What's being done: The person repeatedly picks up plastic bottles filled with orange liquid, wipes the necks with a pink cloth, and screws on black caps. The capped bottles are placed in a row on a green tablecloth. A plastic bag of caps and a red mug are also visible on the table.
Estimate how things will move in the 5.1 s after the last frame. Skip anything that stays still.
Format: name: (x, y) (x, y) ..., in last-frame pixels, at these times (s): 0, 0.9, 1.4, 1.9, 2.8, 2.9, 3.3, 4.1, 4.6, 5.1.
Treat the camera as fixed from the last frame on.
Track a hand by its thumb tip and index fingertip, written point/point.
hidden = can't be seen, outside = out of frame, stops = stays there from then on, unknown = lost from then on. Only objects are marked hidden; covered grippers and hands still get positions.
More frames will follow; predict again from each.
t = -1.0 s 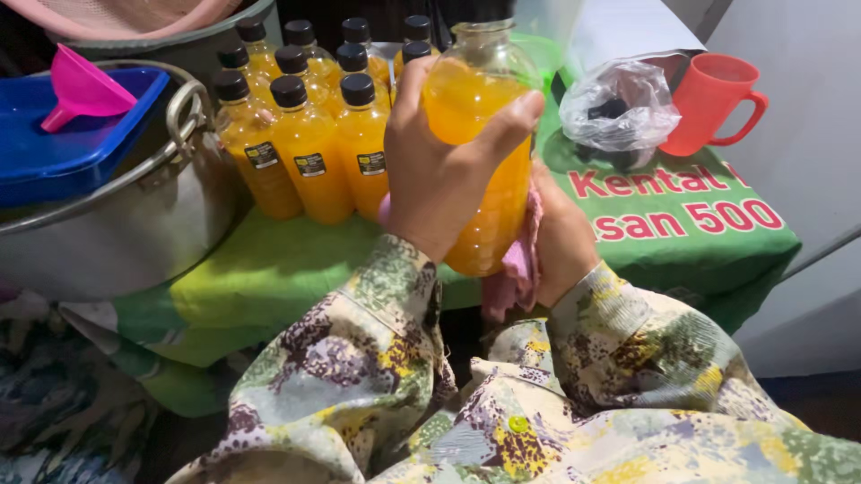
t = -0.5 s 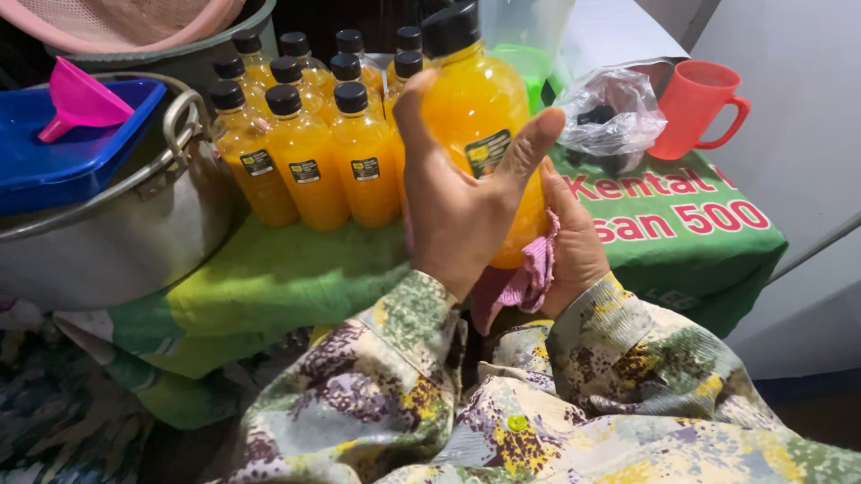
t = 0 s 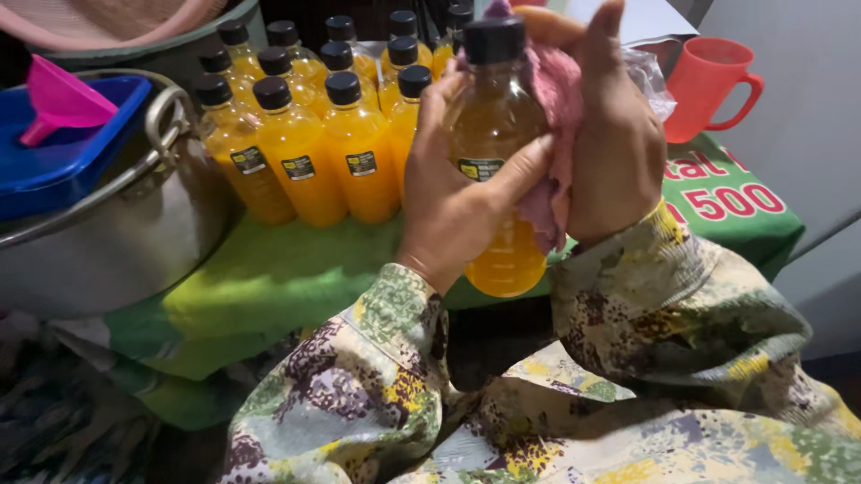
orange juice bottle with black cap: (499, 164) (484, 138) (487, 116) (544, 132) (648, 113) stops
orange juice bottle with black cap: hidden hidden hidden (465, 122) (465, 122) (465, 122) (469, 133) (492, 162) (495, 151) (498, 157)
pink cloth: (552, 134) (497, 288) (542, 270) (559, 260) (630, 219) (636, 207) (507, 135) (552, 179) (511, 218) (510, 222)
left hand: (551, 142)/(488, 76) (558, 93)/(471, 35) (548, 73)/(476, 20) (581, 136)/(504, 56) (513, 179)/(461, 130) (507, 181)/(452, 129) (499, 183)/(441, 125) (504, 128)/(467, 123) (506, 132)/(476, 103) (493, 137)/(470, 117)
right hand: (629, 8)/(520, 23) (479, 180)/(440, 192) (499, 225)/(506, 137) (525, 200)/(555, 149) (637, 163)/(689, 144) (642, 140)/(692, 116) (483, 95)/(493, 63) (526, 160)/(522, 121) (542, 139)/(501, 145) (541, 154)/(514, 151)

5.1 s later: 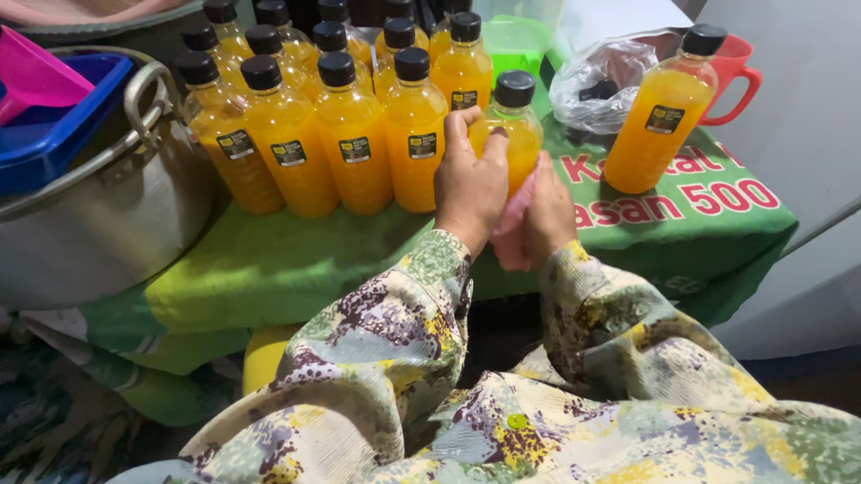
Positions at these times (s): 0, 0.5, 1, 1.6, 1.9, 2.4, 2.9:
orange juice bottle with black cap: (509, 151) (513, 155) (512, 155) (527, 177) (492, 151) (541, 162) (540, 143)
pink cloth: (515, 219) (530, 185) (541, 181) (534, 176) (526, 144) (571, 170) (547, 259)
left hand: (502, 131)/(478, 110) (520, 146)/(486, 108) (539, 158)/(485, 119) (532, 95)/(510, 124) (489, 53)/(471, 88) (530, 52)/(546, 72) (516, 53)/(514, 38)
right hand: (549, 149)/(521, 146) (564, 128)/(534, 121) (569, 109)/(539, 104) (548, 107)/(551, 68) (506, 208)/(510, 154) (606, 102)/(563, 69) (573, 188)/(523, 182)

